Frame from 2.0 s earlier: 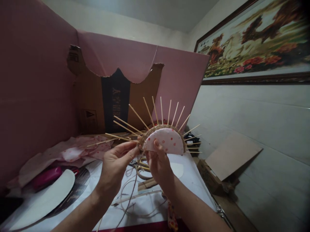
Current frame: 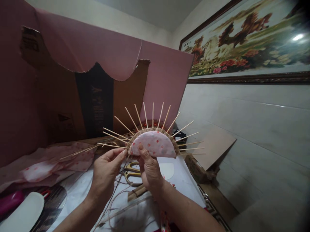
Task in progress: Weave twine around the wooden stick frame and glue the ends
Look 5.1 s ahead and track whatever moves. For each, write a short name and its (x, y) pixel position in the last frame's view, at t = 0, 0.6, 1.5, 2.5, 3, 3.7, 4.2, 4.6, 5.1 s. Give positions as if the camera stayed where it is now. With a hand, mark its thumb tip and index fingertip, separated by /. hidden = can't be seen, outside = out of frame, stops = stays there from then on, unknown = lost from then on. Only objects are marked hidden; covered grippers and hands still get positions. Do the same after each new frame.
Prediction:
semicircular polka-dot frame with wooden sticks: (153, 139) (151, 141) (151, 140) (151, 141) (154, 142) (153, 141) (155, 142) (159, 139) (160, 133)
jute twine: (119, 180) (116, 184) (120, 178) (121, 176) (121, 177) (121, 176) (123, 176) (124, 170) (115, 163)
left hand: (131, 150)/(128, 151) (130, 150)/(127, 152) (130, 151)/(126, 151) (132, 153)/(128, 154) (131, 152)/(127, 152) (130, 153)/(126, 151) (130, 153)/(127, 151) (130, 155)/(130, 154) (108, 141)/(105, 141)
right hand: (139, 146)/(142, 142) (140, 146)/(136, 145) (139, 144)/(140, 141) (136, 146)/(139, 147) (136, 149)/(138, 150) (136, 149)/(135, 147) (137, 149)/(138, 146) (144, 145)/(146, 143) (152, 142)/(150, 139)

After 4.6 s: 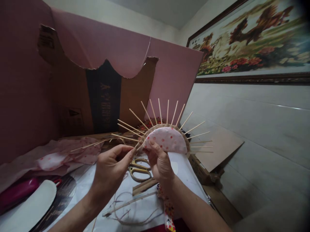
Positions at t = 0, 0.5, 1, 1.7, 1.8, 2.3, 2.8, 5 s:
semicircular polka-dot frame with wooden sticks: (166, 137) (166, 131) (166, 134) (163, 135) (162, 136) (159, 138) (157, 138) (161, 136)
jute twine: (131, 164) (122, 157) (140, 174) (140, 179) (138, 180) (134, 182) (133, 176) hidden
left hand: (137, 151)/(137, 150) (117, 136)/(113, 135) (146, 161)/(143, 167) (143, 153)/(139, 148) (143, 153)/(138, 148) (143, 153)/(141, 154) (141, 153)/(140, 154) unknown
right hand: (150, 141)/(152, 140) (159, 139)/(156, 136) (155, 139)/(150, 139) (152, 140)/(152, 139) (151, 142)/(152, 139) (150, 142)/(148, 141) (148, 143)/(144, 141) (151, 141)/(152, 140)

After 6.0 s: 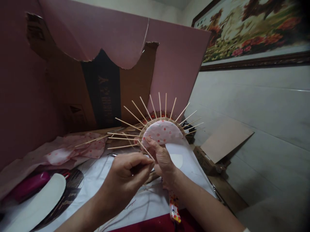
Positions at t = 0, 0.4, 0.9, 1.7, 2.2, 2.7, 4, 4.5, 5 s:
semicircular polka-dot frame with wooden sticks: (162, 130) (162, 130) (159, 131) (159, 131) (159, 131) (158, 132) (164, 127) (184, 121) (207, 119)
jute twine: (149, 155) (145, 154) (118, 136) (141, 180) (117, 177) (114, 166) (126, 149) (138, 154) (149, 159)
left hand: (153, 165)/(156, 171) (145, 159)/(150, 161) (112, 131)/(109, 129) (143, 153)/(134, 157) (123, 137)/(113, 146) (110, 127)/(107, 135) (150, 170)/(150, 180) unknown
right hand: (146, 138)/(148, 137) (147, 139)/(149, 138) (150, 141)/(150, 138) (149, 141)/(146, 141) (148, 141)/(147, 139) (145, 145)/(144, 143) (151, 134)/(152, 135) (166, 124)/(169, 125) (188, 115)/(192, 119)

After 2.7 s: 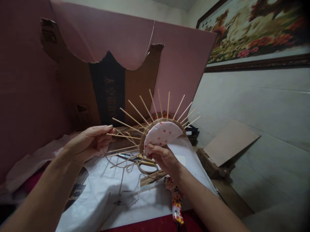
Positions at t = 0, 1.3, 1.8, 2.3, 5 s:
semicircular polka-dot frame with wooden sticks: (162, 132) (168, 128) (188, 122) (212, 121) (230, 122)
jute twine: (119, 164) (130, 149) (141, 154) (153, 159) (136, 187)
left hand: (116, 126)/(112, 133) (153, 170)/(153, 180) unknown
right hand: (148, 145)/(147, 143) (155, 134)/(156, 136) (170, 125)/(173, 126) (193, 117)/(196, 120) (206, 116)/(207, 119)

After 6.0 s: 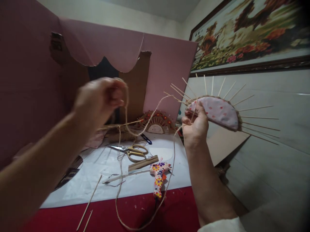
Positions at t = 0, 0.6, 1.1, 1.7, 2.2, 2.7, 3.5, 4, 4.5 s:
semicircular polka-dot frame with wooden sticks: (214, 112) (189, 112) (166, 119) (167, 118) (160, 123) (159, 128) (156, 127) (160, 123) (159, 117)
jute twine: (128, 128) (121, 158) (124, 158) (122, 138) (135, 144) (126, 149) (125, 146) (124, 148) (124, 150)
left hand: (124, 83)/(130, 87) (152, 121)/(149, 121) (142, 126)/(142, 126) (130, 120)/(123, 121) (139, 126)/(139, 128) (138, 126)/(135, 131) (134, 125)/(133, 130) (136, 126)/(134, 130) (135, 127)/(137, 129)
right hand: (198, 102)/(198, 106) (171, 108)/(174, 113) (150, 120)/(152, 121) (152, 119)/(155, 120) (143, 125)/(144, 128) (137, 132)/(142, 133) (137, 131)/(141, 129) (138, 130)/(139, 129) (139, 126)/(141, 121)

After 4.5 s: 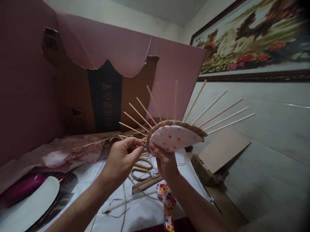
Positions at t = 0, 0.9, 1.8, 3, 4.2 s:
semicircular polka-dot frame with wooden sticks: (173, 135) (166, 136) (161, 137) (162, 133) (158, 138)
jute twine: (133, 177) (127, 175) (128, 177) (150, 152) (123, 178)
left hand: (145, 146)/(146, 148) (134, 137)/(130, 143) (130, 139)/(120, 146) (151, 163)/(156, 167) (130, 135)/(126, 138)
right hand: (150, 145)/(151, 138) (159, 149)/(157, 142) (155, 151)/(153, 142) (153, 144)/(152, 141) (155, 156)/(149, 147)

